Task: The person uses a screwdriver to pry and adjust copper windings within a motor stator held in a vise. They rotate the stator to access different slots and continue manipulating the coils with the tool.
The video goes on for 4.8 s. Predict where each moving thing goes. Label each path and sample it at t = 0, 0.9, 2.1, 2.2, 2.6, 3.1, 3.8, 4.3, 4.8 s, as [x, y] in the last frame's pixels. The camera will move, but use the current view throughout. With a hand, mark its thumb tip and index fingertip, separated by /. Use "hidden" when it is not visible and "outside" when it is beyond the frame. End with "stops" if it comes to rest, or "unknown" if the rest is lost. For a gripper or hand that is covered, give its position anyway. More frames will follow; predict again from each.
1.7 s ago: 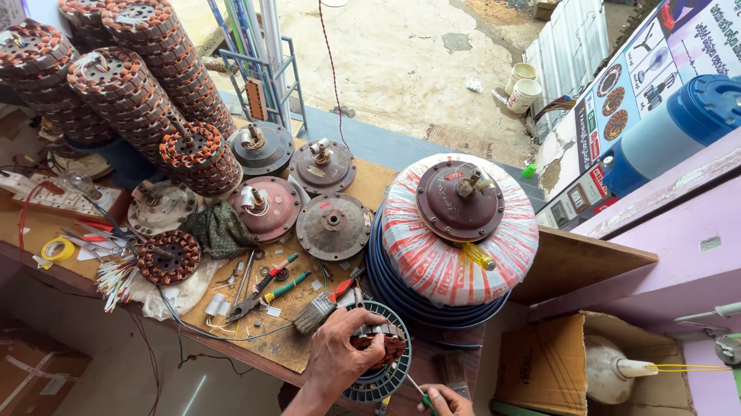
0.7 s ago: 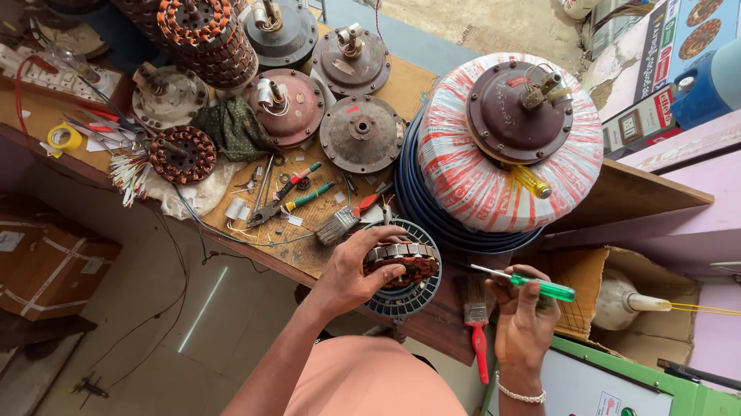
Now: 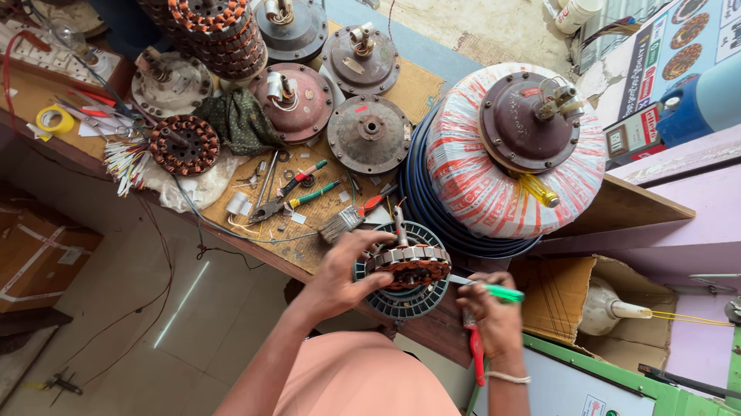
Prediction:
copper-wound motor stator with shaft: [408, 265] [410, 241] [429, 231] [430, 230] [416, 230] [408, 241] [412, 250] [418, 232] [414, 237]
green-handled screwdriver: [491, 289] [497, 316] [408, 321] [405, 319] [409, 315] [395, 292] [387, 315] [406, 336] [456, 350]
left hand: [390, 274]/[389, 239] [354, 274]/[445, 250] [390, 302]/[431, 211] [393, 300]/[431, 210] [387, 301]/[432, 217] [389, 306]/[427, 213] [390, 299]/[422, 227] [409, 286]/[415, 209] [398, 284]/[414, 216]
right hand: [480, 284]/[486, 280] [489, 319]/[494, 336] [397, 304]/[417, 286] [397, 302]/[415, 283] [400, 303]/[417, 271] [394, 294]/[416, 274] [401, 321]/[403, 300] [413, 347]/[411, 330] [446, 346]/[461, 334]

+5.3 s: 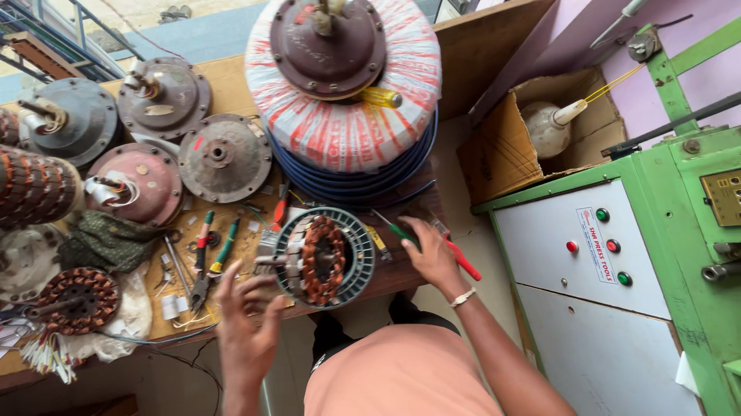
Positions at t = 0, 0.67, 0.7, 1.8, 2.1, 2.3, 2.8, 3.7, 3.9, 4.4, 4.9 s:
copper-wound motor stator with shaft: [315, 259] [315, 259] [315, 259] [291, 287] [289, 282] [295, 268] [285, 264] [283, 254] [290, 258] [280, 264] [284, 265]
small piece of sandpaper: hidden hidden hidden [416, 257] [336, 248] [324, 238] [332, 261] [326, 231] [344, 234] [342, 273] [329, 266]
left hand: [282, 297]/[238, 263] [250, 328]/[218, 291] [248, 330]/[226, 289] [345, 317]/[303, 224] [348, 306]/[294, 217] [344, 301]/[298, 213] [349, 302]/[297, 205] [345, 298]/[297, 206] [347, 298]/[301, 210] [343, 296]/[293, 204] [342, 294]/[300, 211]
right hand: [407, 242]/[405, 222] [399, 217]/[395, 208] [402, 214]/[398, 207] [413, 254]/[411, 243] [338, 247]/[345, 242] [324, 237]/[333, 234] [324, 241]/[332, 237] [320, 233]/[327, 231] [342, 246]/[347, 246] [339, 248]/[348, 245] [328, 253]/[336, 254]

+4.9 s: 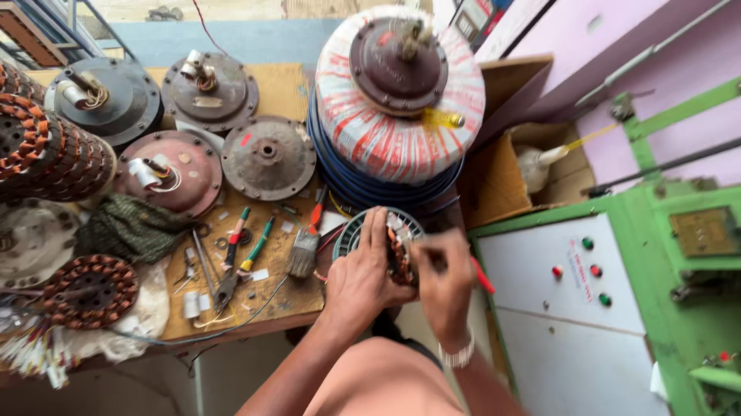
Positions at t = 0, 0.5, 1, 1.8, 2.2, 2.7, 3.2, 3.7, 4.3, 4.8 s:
small piece of sandpaper: [417, 257] [420, 250] [422, 269] [417, 261] [410, 228] [424, 245] [416, 221] [427, 258] [434, 258] [442, 277]
left hand: [417, 286]/[377, 206] [418, 289]/[375, 205] [421, 284]/[372, 203] [421, 301]/[387, 211] [419, 288]/[387, 208] [422, 286]/[391, 200] [427, 286]/[389, 204] [423, 281]/[385, 193] [406, 284]/[385, 217] [396, 268]/[384, 221]
right hand: [415, 245]/[424, 245] [406, 242]/[412, 241] [416, 245]/[423, 246] [416, 258]/[422, 258] [407, 239]/[412, 237] [420, 228]/[429, 227] [412, 231]/[417, 229] [424, 233]/[429, 233] [433, 255]/[435, 250] [443, 263]/[444, 262]

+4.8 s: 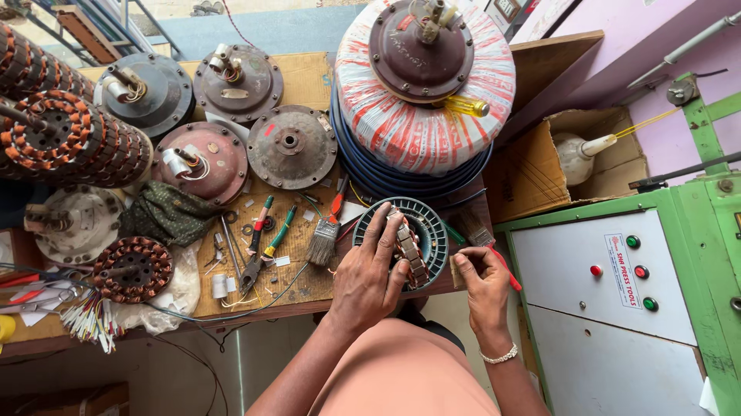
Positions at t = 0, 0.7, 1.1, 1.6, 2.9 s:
copper-wound motor stator with shaft: [404, 245] [410, 247] [416, 239] [420, 237] [407, 249]
small piece of sandpaper: [457, 272] [488, 261] [458, 252] [437, 234] [413, 222]
left hand: [405, 261]/[394, 213] [434, 299]/[405, 219] [439, 284]/[391, 196] [427, 278]/[396, 192] [418, 288]/[386, 198]
right hand: [459, 257]/[460, 256] [492, 248]/[484, 246] [454, 249]/[453, 243] [430, 223]/[440, 220] [418, 222]/[428, 222]

